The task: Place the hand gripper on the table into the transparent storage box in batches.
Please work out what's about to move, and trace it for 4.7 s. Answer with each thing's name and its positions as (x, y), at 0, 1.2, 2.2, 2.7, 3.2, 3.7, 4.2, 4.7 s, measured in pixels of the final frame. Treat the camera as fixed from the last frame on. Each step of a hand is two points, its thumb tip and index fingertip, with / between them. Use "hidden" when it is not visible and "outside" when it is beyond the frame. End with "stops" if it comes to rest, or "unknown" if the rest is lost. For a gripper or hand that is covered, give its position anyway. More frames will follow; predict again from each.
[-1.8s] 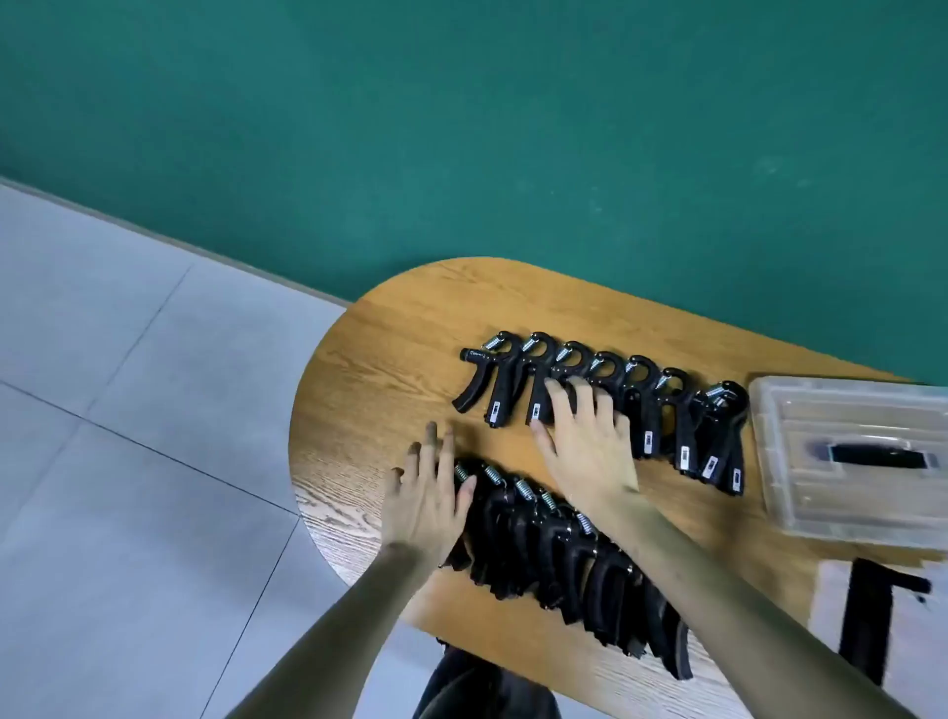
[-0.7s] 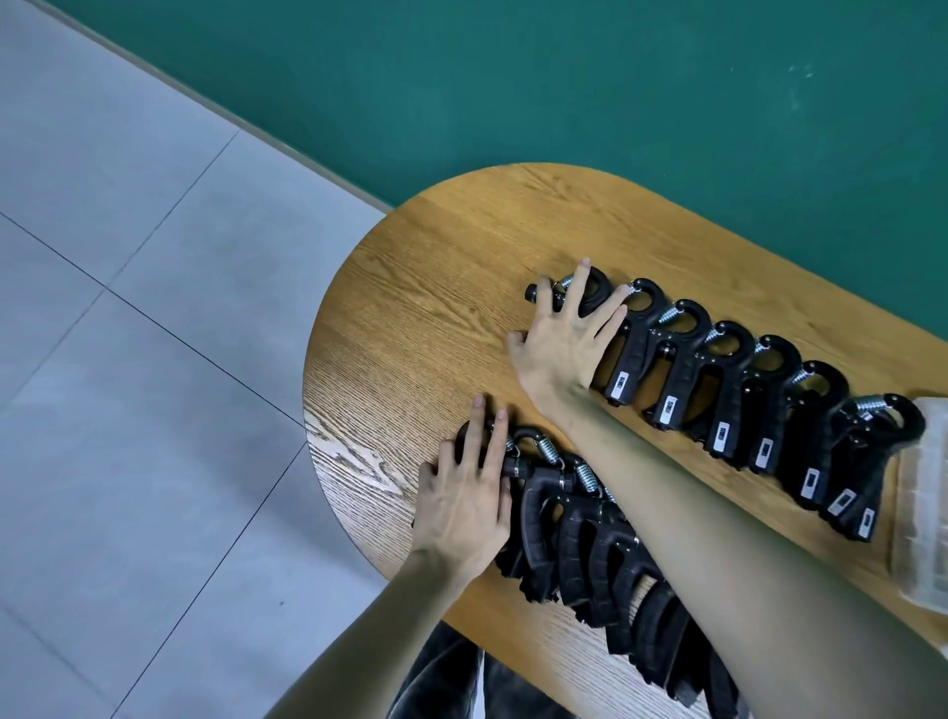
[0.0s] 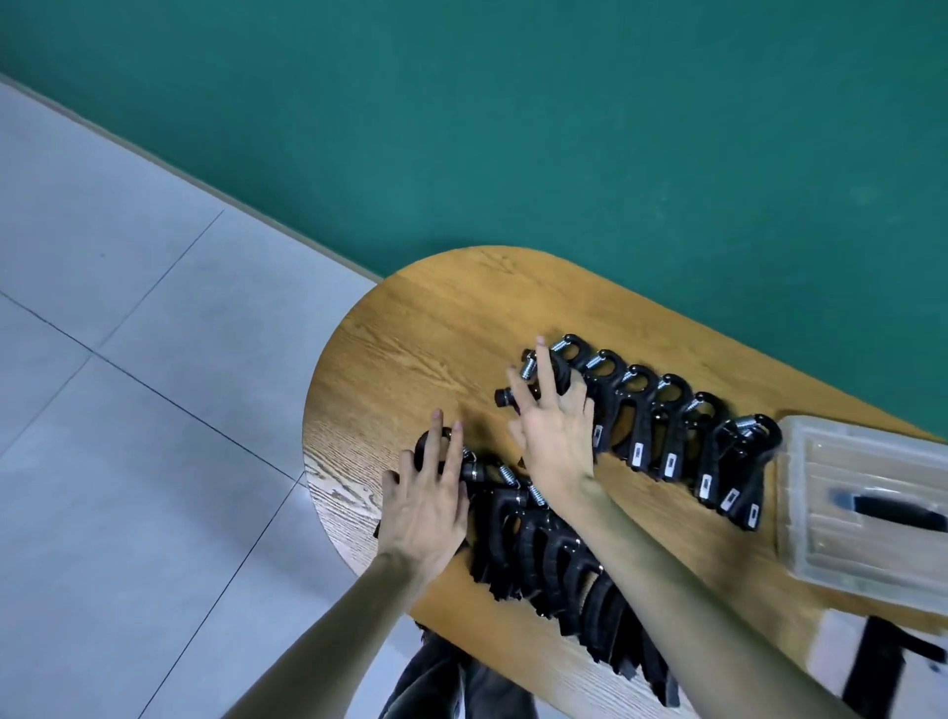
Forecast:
black hand gripper: (539, 403) outside outside outside outside stops
black hand gripper: (427, 480) outside outside (866, 707) outside stops
left hand: (463, 481)/(449, 418) outside outside/(912, 690) outside/(887, 656) outside outside outside/(909, 587) (658, 573)/(626, 493)
right hand: (530, 426)/(520, 367) outside outside unknown

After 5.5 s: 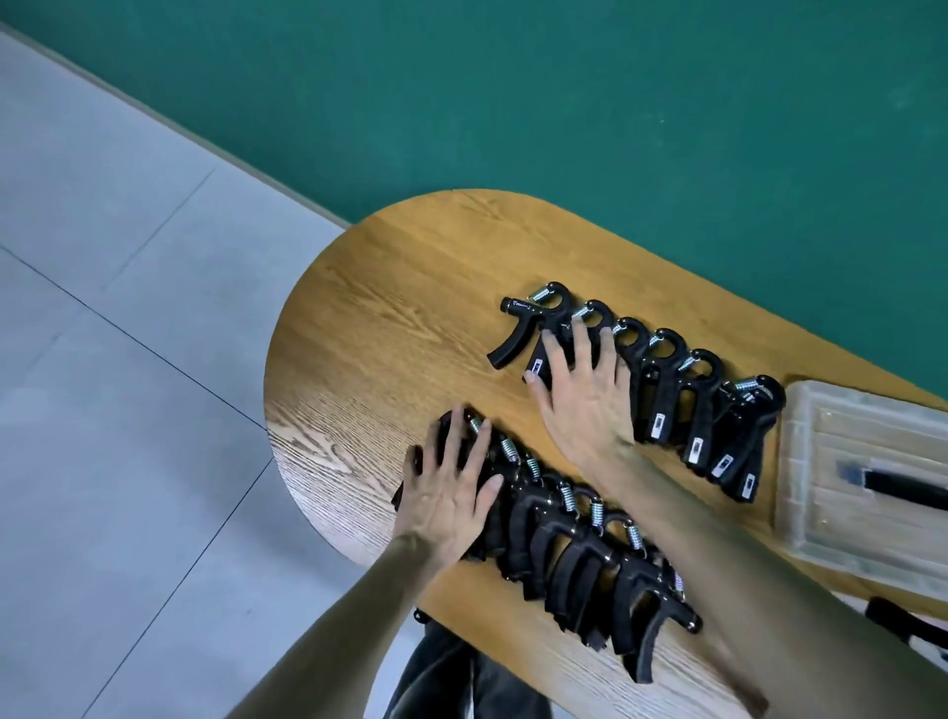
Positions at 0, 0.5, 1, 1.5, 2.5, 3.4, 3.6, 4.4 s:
black hand gripper: (533, 329) (533, 329) (530, 322) (519, 341) (920, 599) outside outside outside
black hand gripper: (441, 467) (441, 467) (445, 460) (436, 464) (679, 530) outside outside (888, 718)
left hand: (497, 474)/(480, 416) (482, 467)/(480, 413) (471, 474)/(476, 412) (462, 476)/(467, 412) (746, 574)/(790, 455) outside outside outside
right hand: (533, 370)/(556, 333) (494, 340)/(520, 296) (495, 337)/(514, 293) (513, 364)/(504, 310) (865, 641)/(910, 511) outside outside outside

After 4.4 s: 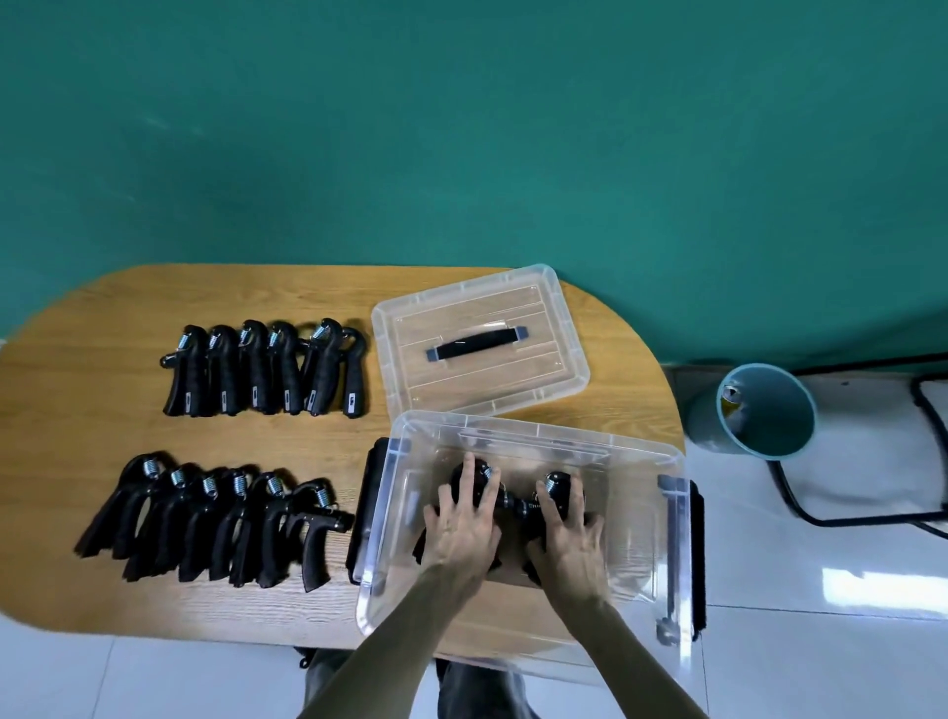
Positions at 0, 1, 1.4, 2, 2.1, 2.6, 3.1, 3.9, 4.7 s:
black hand gripper: (551, 525) (519, 528) stops
black hand gripper: (465, 513) (432, 525) stops
black hand gripper: (187, 371) (187, 371) (187, 371) (187, 371) (187, 371) (187, 371) (187, 371) (161, 373) (82, 435)
black hand gripper: (124, 504) (124, 504) (124, 504) (124, 504) (124, 504) (124, 504) (124, 504) (110, 497) (8, 506)
left hand: (488, 519)/(493, 462) (450, 480)/(448, 428) (257, 449)/(256, 387) (90, 502)/(89, 454) (101, 502)/(89, 454) (134, 495)/(109, 457) (142, 496)/(118, 458) (146, 495)/(110, 450) (51, 496)/outside
right hand: (539, 541)/(543, 483) (502, 493)/(523, 454) (315, 462)/(359, 420) (104, 464)/(169, 428) (115, 460)/(166, 421) (151, 428)/(169, 391) (139, 404)/(146, 361) (176, 399)/(154, 357) (144, 463)/(113, 404)

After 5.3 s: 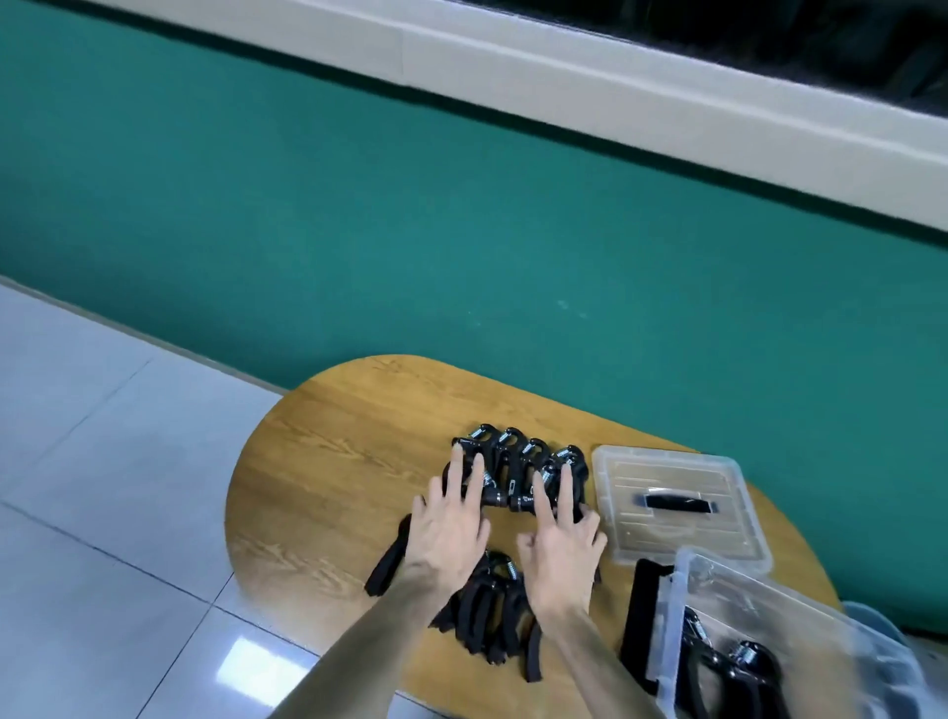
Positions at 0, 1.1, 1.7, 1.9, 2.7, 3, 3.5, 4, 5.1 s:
black hand gripper: (555, 511) (844, 711) (784, 695) (782, 700) (764, 689) stops
black hand gripper: (459, 511) (751, 670) (702, 650) stops
left hand: (482, 509)/(475, 449) (769, 677)/(765, 608) (713, 654)/(707, 596) (706, 661)/(705, 602) (727, 656)/(714, 605) (741, 628)/(723, 575) (623, 552)/(617, 500) (478, 542)/(471, 498) (433, 556)/(419, 514)
right hand: (532, 553)/(540, 484) outside/(833, 661) (780, 718)/(773, 646) outside/(767, 648) (761, 675)/(770, 637) (774, 641)/(772, 609) (654, 564)/(653, 517) (515, 536)/(524, 493) (448, 464)/(464, 433)

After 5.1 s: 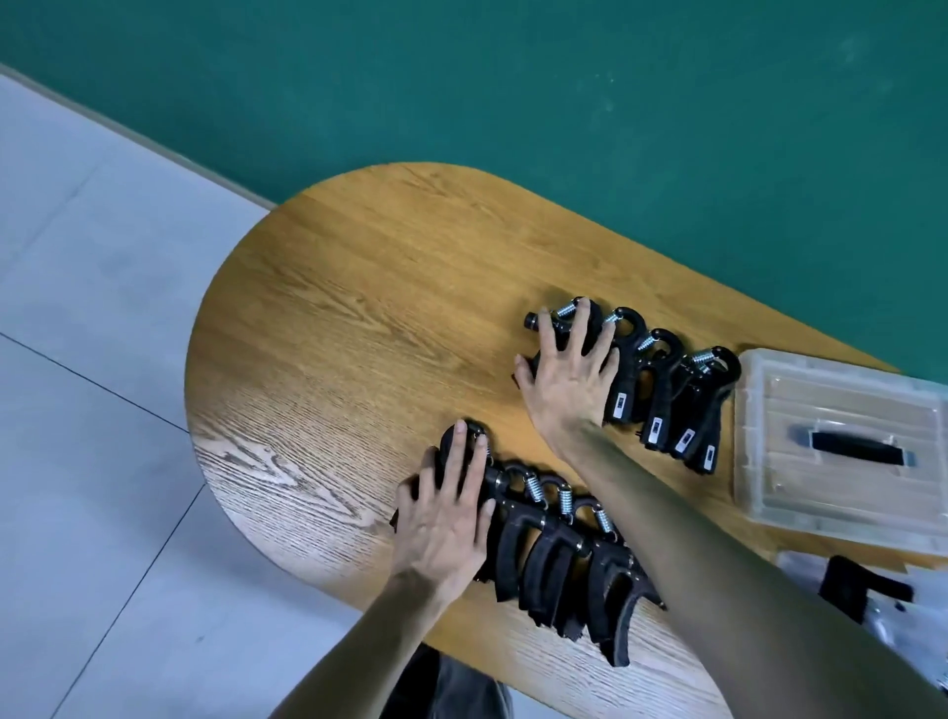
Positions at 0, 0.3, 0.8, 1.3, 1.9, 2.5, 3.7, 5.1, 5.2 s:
black hand gripper: (563, 345) (566, 344) (573, 354) (648, 489) outside outside outside outside outside
black hand gripper: (450, 479) (452, 477) (435, 467) (471, 502) (808, 650) outside (889, 683) (905, 699) (905, 699)
left hand: (493, 496)/(476, 435) (477, 491)/(473, 425) (450, 492)/(461, 414) (500, 534)/(503, 429) (844, 678)/(885, 570) outside (889, 691)/(930, 620) (788, 619)/(751, 525) (705, 595)/(672, 505)
right hand: (522, 356)/(551, 309) (524, 360)/(552, 306) (565, 386)/(557, 317) (614, 513)/(643, 413) outside outside outside (930, 666)/(909, 591) (860, 636)/(844, 569)

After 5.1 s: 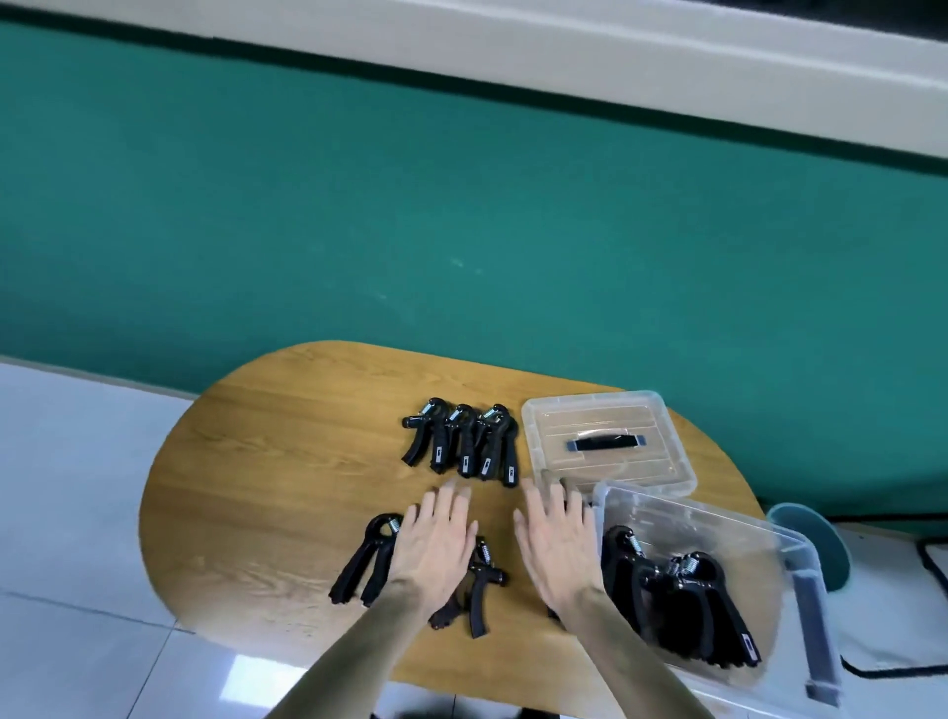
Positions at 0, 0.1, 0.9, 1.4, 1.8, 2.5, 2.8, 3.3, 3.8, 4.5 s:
black hand gripper: (427, 433) (427, 433) (427, 433) (427, 433) (426, 431) (444, 458) (484, 489) (600, 530) (734, 591) (707, 601)
black hand gripper: (367, 557) (367, 557) (367, 557) (367, 557) (369, 550) (353, 521) (379, 505) (501, 526) (645, 568) (630, 575)
left hand: (473, 517)/(462, 482) (436, 520)/(425, 486) (398, 555)/(380, 511) (393, 553)/(377, 508) (390, 563)/(376, 504) (382, 522)/(356, 470) (406, 507)/(384, 449) (530, 532)/(519, 464) (670, 571)/(666, 506) (652, 579)/(645, 520)
right hand: (525, 512)/(535, 488) (496, 509)/(507, 488) (418, 476)/(429, 453) (401, 448)/(415, 414) (414, 446)/(415, 409) (436, 478)/(430, 423) (473, 521)/(472, 452) (585, 549)/(594, 477) (712, 601)/(733, 540) (707, 625)/(706, 561)

